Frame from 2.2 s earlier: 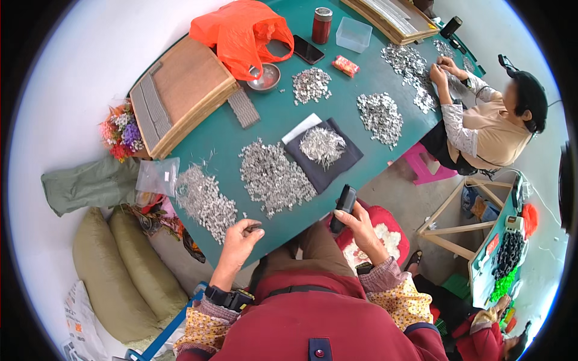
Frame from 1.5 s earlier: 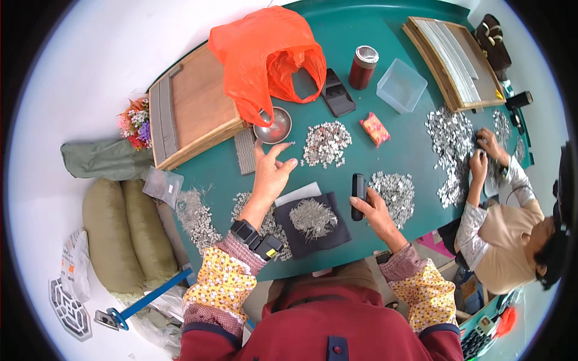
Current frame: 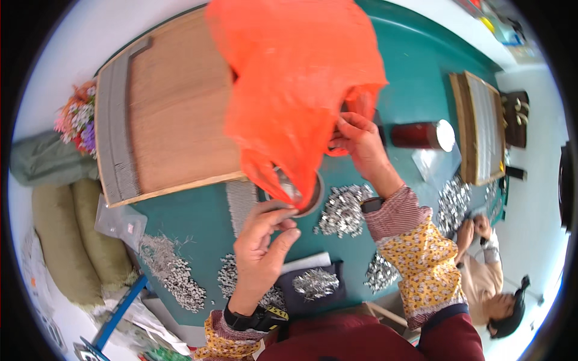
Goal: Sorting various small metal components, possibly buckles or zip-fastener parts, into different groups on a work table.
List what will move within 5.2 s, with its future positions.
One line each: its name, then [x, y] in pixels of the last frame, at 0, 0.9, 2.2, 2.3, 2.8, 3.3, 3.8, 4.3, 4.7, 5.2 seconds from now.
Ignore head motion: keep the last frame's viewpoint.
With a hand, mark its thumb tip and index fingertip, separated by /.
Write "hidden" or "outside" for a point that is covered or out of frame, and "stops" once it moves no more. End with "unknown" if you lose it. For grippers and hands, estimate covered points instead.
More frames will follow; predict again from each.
orange plastic bag: [296, 81] [279, 66] stops
left hand: [298, 233]/[295, 213] [399, 327]/[403, 295] [405, 325]/[409, 312] [402, 326]/[405, 313] [398, 333]/[405, 309] [394, 331]/[401, 306] [391, 317]/[399, 303] [388, 322]/[392, 309] [389, 324]/[394, 308] [390, 330]/[393, 316]
right hand: [340, 116]/[332, 117] [351, 314]/[347, 303] [402, 296]/[394, 281] [401, 299]/[394, 283] [375, 295]/[372, 281] [374, 278]/[365, 279] [396, 234]/[386, 238] [379, 252]/[371, 250] [364, 266]/[359, 261] [361, 285]/[359, 277]

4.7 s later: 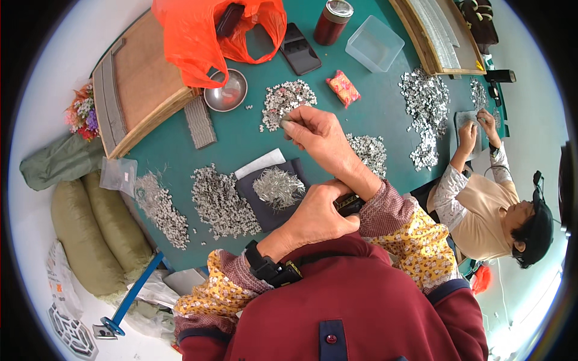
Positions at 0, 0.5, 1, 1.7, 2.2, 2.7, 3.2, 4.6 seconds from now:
left hand: [352, 215]/[357, 195] [355, 222]/[358, 205] [360, 247]/[364, 217] [360, 235]/[362, 221] [351, 252]/[354, 231] [349, 253]/[353, 235] [359, 250]/[359, 216] [336, 229]/[355, 205]
right hand: [285, 128]/[285, 130] [285, 147]/[285, 142] [277, 184]/[275, 173] [319, 133]/[311, 138] [292, 173]/[292, 168] [287, 187]/[286, 179] [294, 165]/[296, 162] [296, 144]/[293, 150]

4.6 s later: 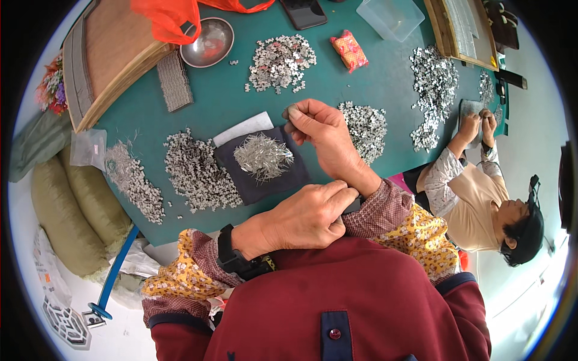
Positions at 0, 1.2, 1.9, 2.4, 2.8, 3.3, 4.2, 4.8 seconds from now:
left hand: [333, 214]/[358, 190] [348, 203]/[345, 197] [339, 211]/[341, 205] [348, 226]/[348, 206] [342, 232]/[343, 219] [341, 222]/[346, 193] [321, 214]/[341, 192] [354, 203]/[354, 172]
right hand: [293, 110]/[287, 116] [270, 134]/[272, 128] [278, 140]/[278, 130] [276, 147]/[276, 140] [293, 140]/[292, 131] [310, 99]/[302, 103] [286, 109]/[282, 114] [327, 20]/[312, 27]

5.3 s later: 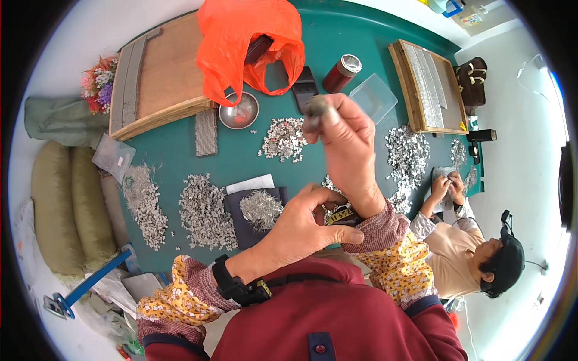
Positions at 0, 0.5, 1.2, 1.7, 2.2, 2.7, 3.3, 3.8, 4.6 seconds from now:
left hand: [353, 236]/[343, 206] [398, 257]/[392, 215] [405, 245]/[397, 228] [388, 248]/[382, 241] [375, 261]/[372, 253] [374, 267]/[377, 250] [399, 254]/[388, 256] [412, 240]/[420, 232] [402, 244]/[413, 239]
right hand: [332, 106]/[312, 106] [360, 217]/[359, 202] [361, 249]/[364, 237] [336, 234]/[340, 225] [322, 242]/[325, 234] [354, 181]/[347, 188] [417, 197]/[414, 197] [413, 199]/[411, 201] [408, 199]/[405, 199]

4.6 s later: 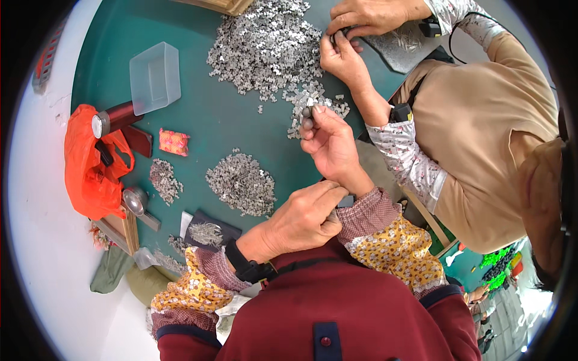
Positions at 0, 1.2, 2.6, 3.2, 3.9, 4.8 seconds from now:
left hand: [329, 209]/[347, 191] [312, 235]/[309, 234] [321, 199]/[307, 181] [333, 216]/[337, 201] [331, 218]/[330, 201] [354, 206]/[358, 206]
right hand: [316, 108]/[310, 114] [317, 88]/[312, 93] [284, 109]/[285, 112] [271, 135]/[273, 134] [363, 272]/[354, 277] [367, 212]/[359, 217]

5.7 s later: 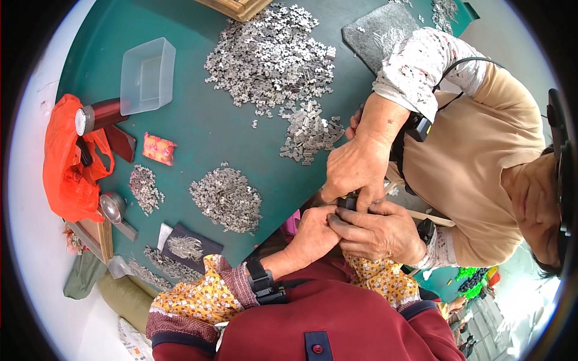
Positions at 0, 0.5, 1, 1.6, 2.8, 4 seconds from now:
left hand: [347, 224]/[349, 223] [347, 221]/[347, 221] [347, 221]/[346, 220] [346, 222]/[344, 220] [346, 222]/[345, 221] [265, 129]/[267, 118]
right hand: [376, 200]/[341, 207] [375, 199]/[347, 203] [375, 197]/[344, 203] [373, 195]/[344, 192] [369, 200]/[343, 198] [341, 27]/[303, 39]

